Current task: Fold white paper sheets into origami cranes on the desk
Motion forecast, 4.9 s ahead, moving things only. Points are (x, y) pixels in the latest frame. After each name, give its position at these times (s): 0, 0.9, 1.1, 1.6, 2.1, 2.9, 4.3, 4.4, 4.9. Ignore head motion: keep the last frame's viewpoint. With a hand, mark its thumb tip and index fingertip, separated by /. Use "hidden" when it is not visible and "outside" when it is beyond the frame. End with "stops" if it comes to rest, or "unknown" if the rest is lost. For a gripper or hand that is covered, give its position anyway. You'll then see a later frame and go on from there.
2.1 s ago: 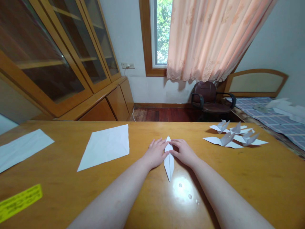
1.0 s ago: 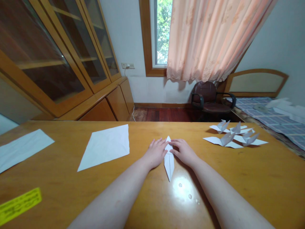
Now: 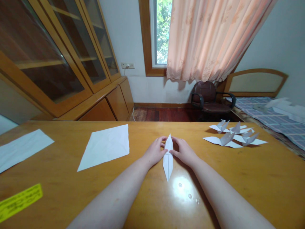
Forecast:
partly folded white paper crane: (168, 157) (168, 152) (165, 154) (166, 158) (166, 153) (167, 155) (171, 141) stops
left hand: (166, 150)/(168, 140) (171, 149)/(170, 147) (170, 148)/(169, 148) (171, 151)/(169, 150) (170, 146)/(170, 146) (168, 146)/(168, 143) (170, 150)/(170, 150) (170, 150)/(170, 150) (170, 148)/(173, 144)
right hand: (170, 151)/(170, 137) (170, 149)/(170, 147) (170, 149)/(169, 148) (171, 149)/(170, 146) (171, 147)/(171, 143) (174, 143)/(177, 139) (172, 149)/(169, 144) (170, 151)/(168, 144) (171, 146)/(170, 140)

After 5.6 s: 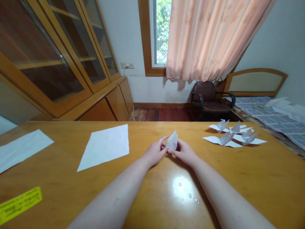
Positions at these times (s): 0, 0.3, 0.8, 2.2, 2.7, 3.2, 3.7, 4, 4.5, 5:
left hand: (168, 148)/(169, 137) (169, 147)/(172, 146) (167, 146)/(166, 145) (167, 148)/(168, 146) (167, 149)/(168, 146) (169, 149)/(168, 146) (168, 148)/(169, 146) (166, 148)/(168, 145) (167, 147)/(168, 141) (167, 145)/(168, 138)
right hand: (168, 151)/(168, 143) (170, 147)/(168, 146) (170, 148)/(170, 153) (169, 150)/(168, 151) (169, 150)/(167, 151) (170, 149)/(168, 152) (170, 150)/(168, 151) (170, 150)/(167, 150) (172, 146)/(169, 148) (173, 143)/(172, 147)

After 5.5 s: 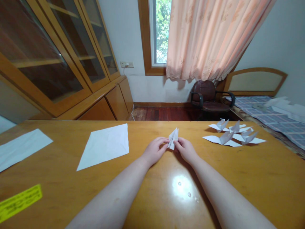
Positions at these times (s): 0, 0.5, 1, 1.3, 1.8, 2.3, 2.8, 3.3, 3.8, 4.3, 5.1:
partly folded white paper crane: (173, 139) (173, 139) (170, 140) (168, 139) (171, 142) (174, 149) (172, 141) (173, 149) (171, 141) stops
left hand: (168, 145)/(171, 143) (169, 146)/(170, 147) (169, 150)/(169, 143) (168, 148)/(166, 132) (169, 147)/(168, 147) (166, 148)/(168, 149) (167, 147)/(167, 142) (164, 147)/(168, 149) (168, 147)/(169, 139) (167, 145)/(169, 137) (167, 146)/(169, 142)
right hand: (174, 141)/(173, 146) (173, 141)/(171, 144) (172, 144)/(169, 138) (172, 144)/(172, 140) (171, 146)/(169, 145) (171, 147)/(172, 146) (171, 145)/(171, 145) (172, 145)/(171, 144) (172, 144)/(171, 145) (172, 144)/(169, 146) (171, 146)/(170, 149)

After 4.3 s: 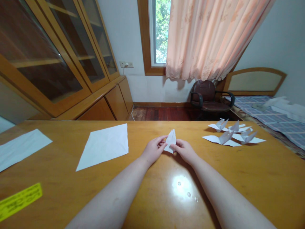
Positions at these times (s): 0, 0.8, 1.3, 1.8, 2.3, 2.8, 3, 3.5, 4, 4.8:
left hand: (167, 144)/(168, 137) (167, 145)/(169, 142) (167, 147)/(169, 134) (166, 146)/(167, 146) (167, 146)/(166, 146) (168, 146)/(167, 145) (169, 147)/(168, 146) (173, 154)/(170, 148) (169, 147)/(170, 146) (167, 144)/(169, 147)
right hand: (171, 144)/(169, 146) (171, 146)/(170, 149) (170, 147)/(169, 151) (170, 146)/(169, 149) (170, 145)/(169, 148) (170, 146)/(168, 148) (170, 147)/(169, 150) (171, 147)/(170, 149) (170, 146)/(170, 140) (170, 146)/(168, 145)

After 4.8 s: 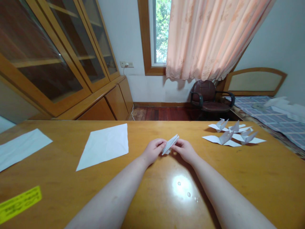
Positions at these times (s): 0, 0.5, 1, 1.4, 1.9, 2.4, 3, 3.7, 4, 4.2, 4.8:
left hand: (167, 144)/(169, 147) (169, 146)/(170, 147) (170, 149)/(171, 140) (169, 149)/(170, 141) (170, 152)/(170, 141) (171, 153)/(169, 145) (168, 147)/(169, 146) (167, 145)/(166, 138) (167, 146)/(168, 143) stops
right hand: (170, 146)/(168, 145) (170, 145)/(169, 145) (170, 146)/(167, 144) (170, 147)/(167, 144) (170, 147)/(166, 145) (169, 148)/(170, 151) stops

